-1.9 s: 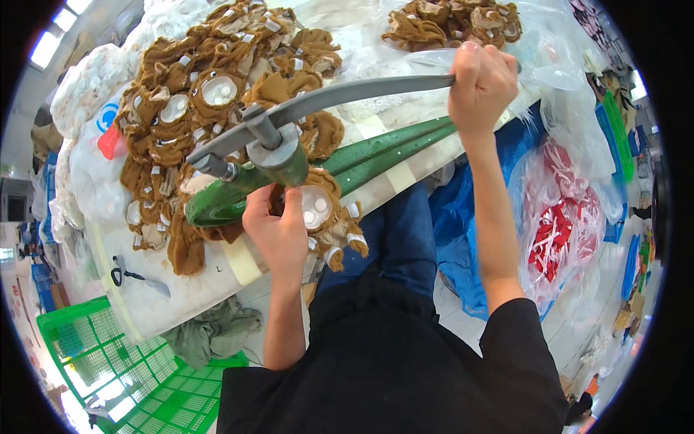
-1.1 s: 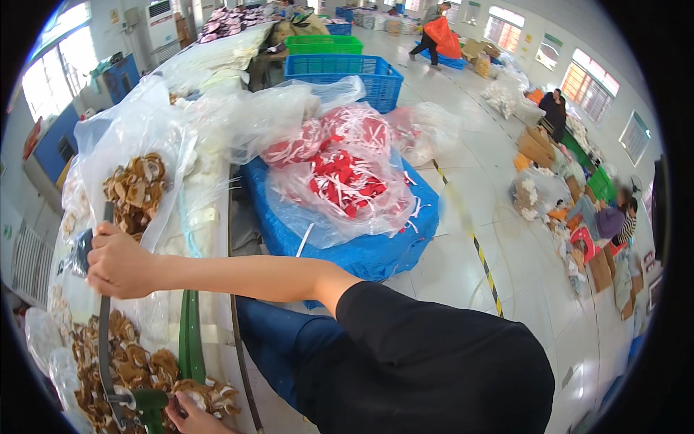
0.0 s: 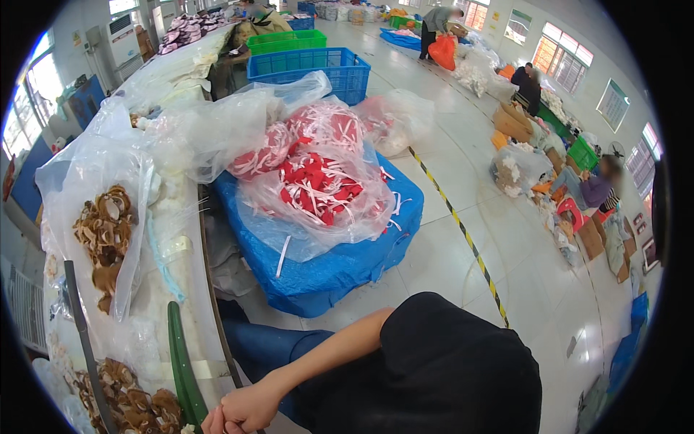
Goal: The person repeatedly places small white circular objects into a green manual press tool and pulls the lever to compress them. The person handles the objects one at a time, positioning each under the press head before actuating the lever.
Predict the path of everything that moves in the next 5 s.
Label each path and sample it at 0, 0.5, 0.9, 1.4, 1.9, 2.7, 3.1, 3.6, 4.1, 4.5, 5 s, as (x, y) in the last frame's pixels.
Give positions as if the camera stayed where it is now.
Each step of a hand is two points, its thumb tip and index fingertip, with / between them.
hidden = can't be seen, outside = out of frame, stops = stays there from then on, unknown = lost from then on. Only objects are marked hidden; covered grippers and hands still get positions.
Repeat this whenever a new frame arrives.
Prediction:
left hand: (227, 421)/(217, 411) (251, 418)/(239, 416) (246, 419)/(245, 424) (240, 420)/(241, 418) (235, 418)/(241, 419) (237, 423)/(241, 413) (264, 420)/(264, 394) (253, 418)/(246, 391) (259, 432)/(258, 404) outside outside
right hand: (239, 429)/(239, 431) outside (265, 433)/outside outside outside outside (264, 431)/outside (245, 407)/(241, 425) outside (252, 404)/(231, 407) (243, 391)/(236, 397)

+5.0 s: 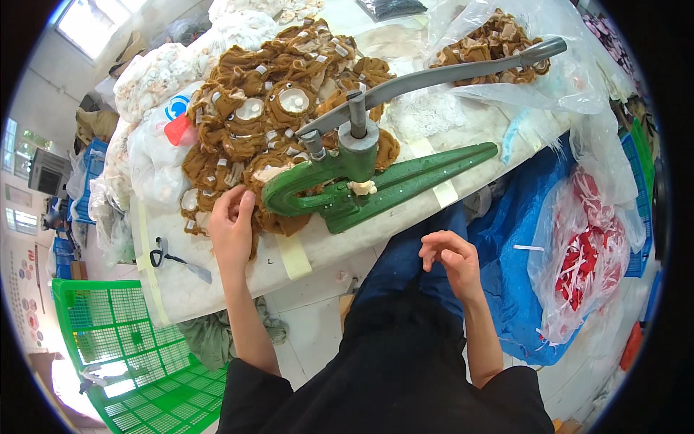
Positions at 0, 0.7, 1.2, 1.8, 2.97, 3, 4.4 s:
brown plush toy skin with white muzzle: (222, 195) (207, 204) (387, 237) (369, 217) (372, 226) (372, 220) (352, 201)
left hand: (250, 197)/(241, 186) (207, 220)/(190, 208) (377, 288)/(388, 285) (348, 191)/(334, 179) (356, 187)/(351, 195) (355, 188)/(350, 195) (344, 174)/(333, 172)
right hand: (443, 252)/(424, 240) (435, 259)/(414, 253) (403, 232)/(387, 207) (384, 206)/(386, 187) (377, 193)/(378, 182) (384, 180)/(385, 171) (393, 120)/(401, 119)

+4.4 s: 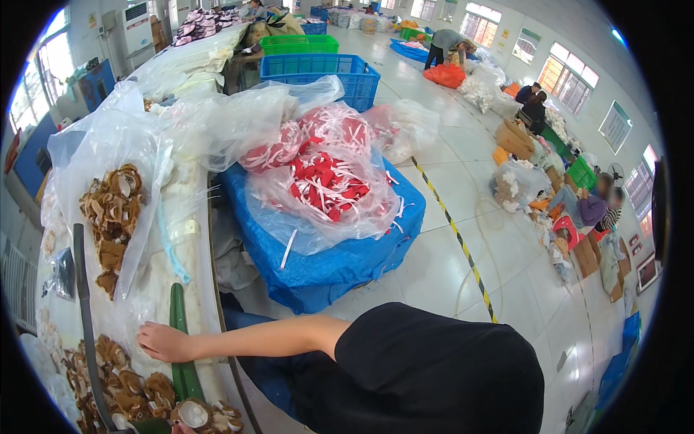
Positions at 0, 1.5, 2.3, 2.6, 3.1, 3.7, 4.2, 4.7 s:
grey metal press lever: (87, 325) (87, 325) (87, 325) (87, 325) (87, 325) (124, 354) (132, 360) (136, 363)
right hand: (146, 354)/(146, 347) (164, 368)/(164, 361) (178, 409)/(180, 410) (179, 413)/(181, 412) (169, 404)/(167, 402) (94, 302)/(120, 299) (107, 302)/(131, 306) (118, 315)/(138, 321)

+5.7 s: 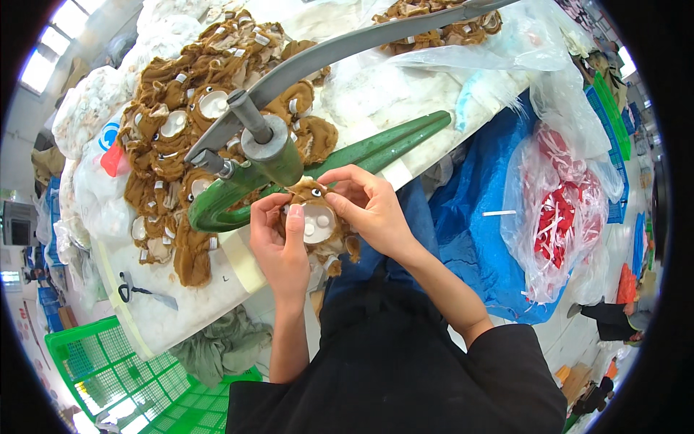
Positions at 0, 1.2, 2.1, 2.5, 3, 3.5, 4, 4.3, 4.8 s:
brown plush toy skin with white muzzle: (319, 225) (324, 240) (334, 235) (337, 236) (330, 238) (331, 236) (315, 216) stops
left hand: (298, 207)/(287, 196) (310, 208)/(308, 201) (328, 208)/(323, 196) (333, 212)/(326, 198) (325, 214)/(317, 202) (315, 211)/(314, 204) (296, 190)/(287, 187) (292, 186)/(287, 192) (292, 183)/(288, 189)
right hand: (328, 198)/(321, 183) (318, 211)/(320, 201) (338, 210)/(340, 203) (343, 209)/(345, 202) (339, 209)/(339, 201) (331, 199)/(329, 193) (307, 167)/(306, 163) (307, 172)/(309, 163) (311, 197)/(306, 180)

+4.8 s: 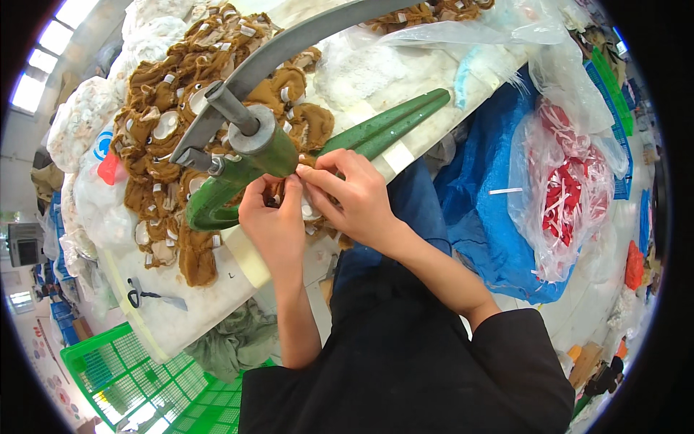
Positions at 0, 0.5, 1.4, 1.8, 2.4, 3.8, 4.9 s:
grey metal press lever: (287, 43) (287, 43) (287, 43) (287, 43) (287, 43) (287, 43) (311, 40)
brown plush toy skin with white muzzle: (314, 209) (321, 203) stops
right hand: (311, 187)/(305, 170) (348, 83)/(348, 75) (342, 78)/(347, 76) (343, 82)/(348, 78) (346, 77)/(361, 69) (304, 164)/(300, 166) outside

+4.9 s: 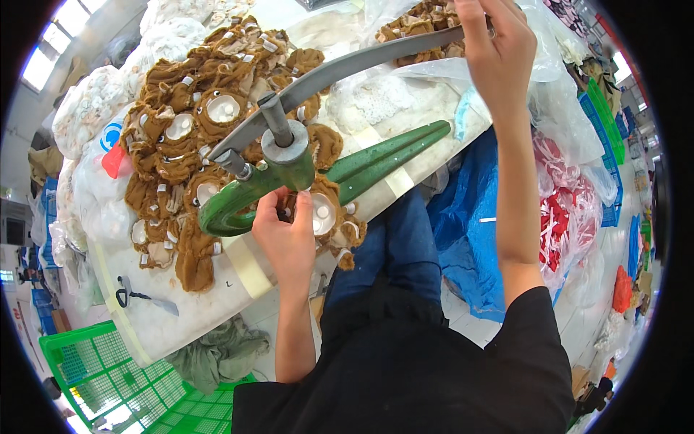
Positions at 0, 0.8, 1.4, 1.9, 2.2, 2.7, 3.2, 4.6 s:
grey metal press lever: (342, 65) (345, 112) (348, 100) (355, 67) (354, 65) (352, 89) (341, 111) (385, 63)
brown plush toy skin with white muzzle: (329, 219) (329, 224) (327, 217) (330, 215) (331, 215) (330, 215) (328, 218) (361, 264)
left hand: (303, 193)/(292, 193) (300, 199)/(295, 198) (299, 192)/(295, 190) (302, 187)/(300, 187) (299, 187)/(297, 185) (296, 186)/(290, 185) (298, 193)/(293, 193) (344, 247)/(335, 223)
right hand: outside/(457, 12) (449, 53)/(445, 81) (434, 62)/(430, 87) (450, 19)/(453, 44) (459, 11)/(462, 37) (441, 48)/(440, 73) (422, 74)/(420, 90) (359, 264)/(346, 222)

